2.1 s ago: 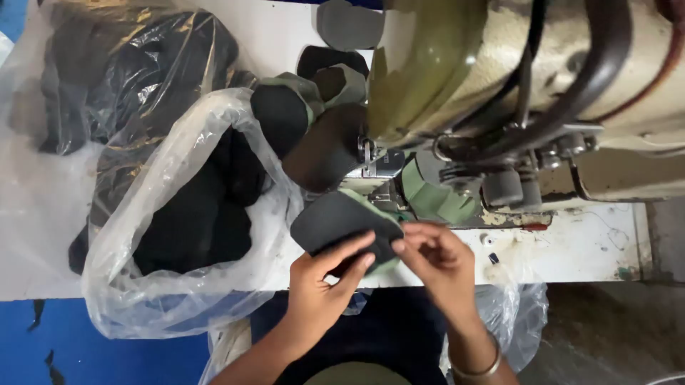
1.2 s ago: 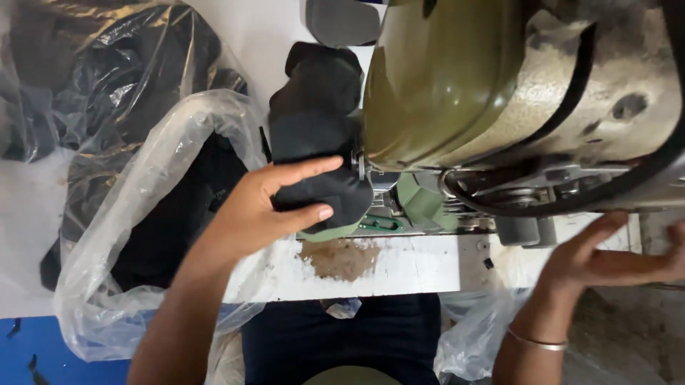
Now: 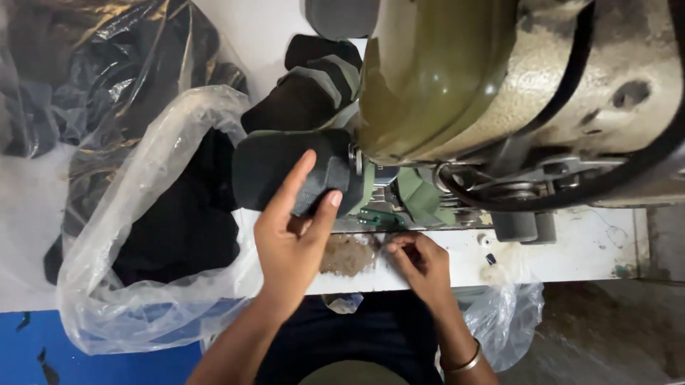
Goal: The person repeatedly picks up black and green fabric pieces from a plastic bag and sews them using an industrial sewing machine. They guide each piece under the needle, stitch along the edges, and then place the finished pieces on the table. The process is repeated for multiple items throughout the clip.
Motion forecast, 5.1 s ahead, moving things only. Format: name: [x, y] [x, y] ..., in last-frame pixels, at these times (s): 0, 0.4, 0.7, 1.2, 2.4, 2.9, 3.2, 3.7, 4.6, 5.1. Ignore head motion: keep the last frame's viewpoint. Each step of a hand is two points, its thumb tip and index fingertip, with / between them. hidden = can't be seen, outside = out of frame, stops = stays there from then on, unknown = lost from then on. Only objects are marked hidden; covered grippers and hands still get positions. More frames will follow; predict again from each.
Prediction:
black and green fabric pair: [298, 171] [302, 151] [308, 168] [323, 185] [316, 166] stops
black fabric piece: hidden hidden hidden hidden hidden hidden [188, 208] [208, 223] [333, 276] [346, 283]
green fabric piece: [421, 198] [421, 198] [421, 198] [421, 198] [444, 199] [378, 292] [382, 294] [371, 301] [365, 305] [351, 283]
left hand: [335, 197]/[314, 156] [347, 177]/[332, 144] [351, 196]/[334, 161] [394, 217]/[347, 174] [342, 229]/[338, 211] [360, 292]/[353, 261] [217, 228]/[169, 199] [216, 239]/[170, 224] [319, 290]/[325, 276] [342, 298]/[338, 273]
right hand: [392, 248]/[398, 244] [396, 244]/[401, 242] [417, 247]/[428, 237] unknown

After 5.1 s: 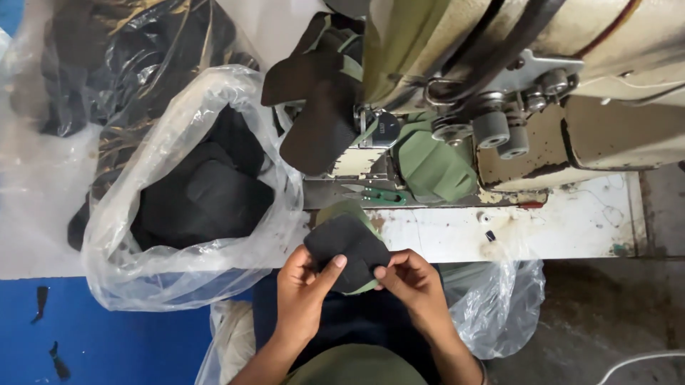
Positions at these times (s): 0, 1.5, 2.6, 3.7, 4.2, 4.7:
black fabric piece: [346, 253] [341, 206] [312, 136] [300, 138] [297, 121] [305, 137]
green fabric piece: [351, 241] [332, 172] [313, 156] [357, 127] [347, 111] [344, 77]
left hand: [342, 262]/[338, 242] [367, 229]/[364, 205] [317, 164]/[333, 122] [335, 161]/[317, 126] [332, 142]/[318, 116] [337, 166]/[324, 138]
right hand: [382, 273]/[385, 270] [388, 229]/[398, 205] [583, 202]/[626, 216] [387, 230]/[393, 224] [384, 232]/[389, 226] [490, 223]/[508, 220]

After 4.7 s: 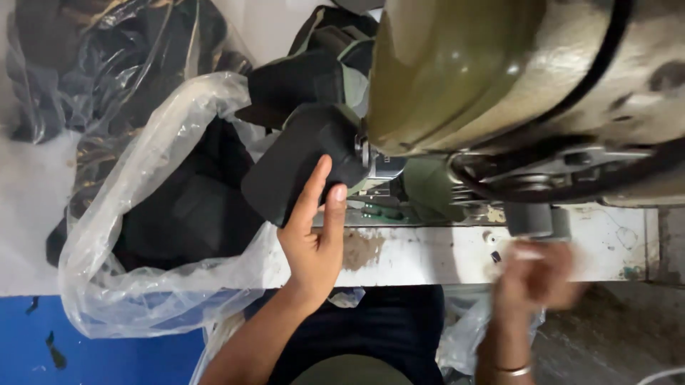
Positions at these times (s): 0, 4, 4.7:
black fabric piece: [304, 164] [315, 129] [315, 129]
green fabric piece: [430, 189] [430, 189] [452, 159]
left hand: [342, 196]/[327, 163] outside [336, 272]/[339, 261]
right hand: [514, 245]/[534, 243] [391, 239]/[399, 232] [456, 150]/[479, 125]

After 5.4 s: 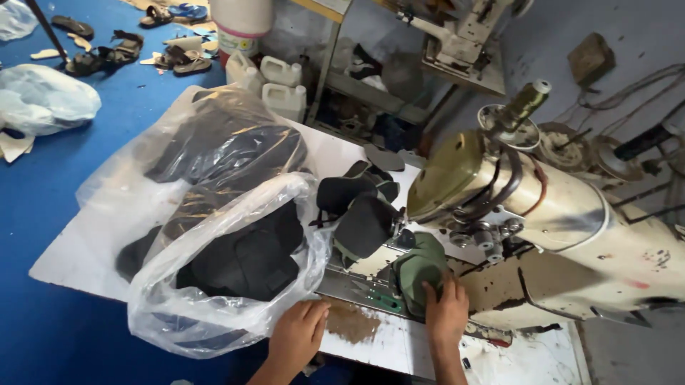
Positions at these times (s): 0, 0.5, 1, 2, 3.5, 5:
black fabric piece: hidden hidden hidden [348, 344] [348, 336] [366, 226]
green fabric piece: [422, 280] [420, 285] [439, 308] [374, 336] [368, 374] [366, 250]
left hand: [325, 315]/[326, 307] [323, 318]/[325, 306] [300, 302]/[291, 289] [351, 338]/[357, 330] [356, 333]/[323, 279] [366, 241]/[384, 221]
right hand: [427, 284]/[446, 270] [424, 289]/[442, 275] [438, 315]/[449, 300] [385, 367]/[385, 346] [377, 368]/[379, 353] [478, 333]/[487, 337]

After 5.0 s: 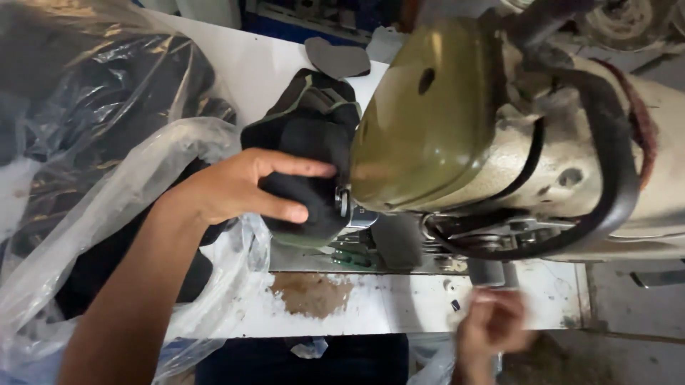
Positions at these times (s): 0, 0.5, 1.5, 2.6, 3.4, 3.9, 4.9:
black fabric piece: [305, 187] [290, 176] [284, 208] [292, 183] stops
green fabric piece: [300, 240] [342, 228] [348, 221] hidden hidden hidden hidden
black fabric piece: hidden hidden hidden hidden hidden [149, 233] [285, 346]
green fabric piece with gray back: [398, 241] [398, 241] [398, 241] [398, 241] [428, 253] [373, 304] [349, 353]
left hand: [299, 223]/[329, 178] [326, 224]/[312, 168] [331, 242]/[320, 212] [320, 239]/[317, 208] [199, 310]/[180, 282] [157, 273]/[169, 257] [271, 349]/[276, 325]
right hand: [480, 292]/[493, 294] [370, 292]/[375, 286] [371, 290]/[374, 286] [516, 249]/[541, 248] [446, 259]/[453, 246] [394, 338]/[379, 318] outside/[350, 359]

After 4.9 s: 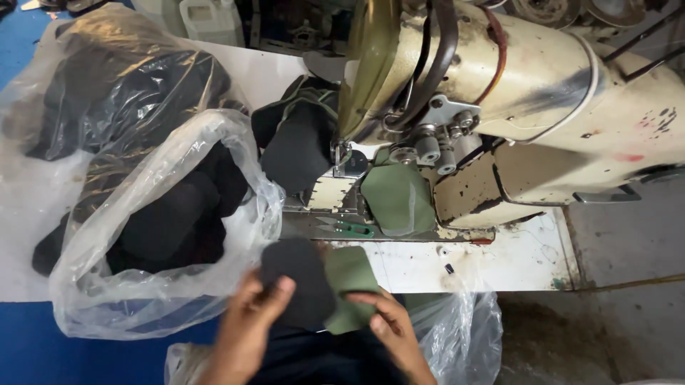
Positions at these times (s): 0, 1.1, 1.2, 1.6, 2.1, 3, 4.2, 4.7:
black fabric piece: [296, 282] [315, 289] [316, 287] [322, 253] [314, 168] [312, 139] [292, 150] [291, 159]
green fabric piece with gray back: [350, 289] [339, 275] [339, 272] [345, 232] [328, 209] [309, 186] [343, 172] [334, 177]
left hand: [285, 281]/[288, 268] [310, 292]/[299, 276] [308, 292]/[288, 267] [344, 277]/[346, 258] [330, 187]/[323, 154] [314, 161]/[330, 131] [323, 168]/[313, 147] [325, 181]/[316, 161]
right hand: [369, 317]/[352, 299] [348, 316]/[353, 294] [349, 315]/[354, 294] [363, 276]/[367, 256] [370, 208]/[376, 190] [470, 239]/[478, 242] [362, 254]/[367, 250] [363, 256]/[368, 252]

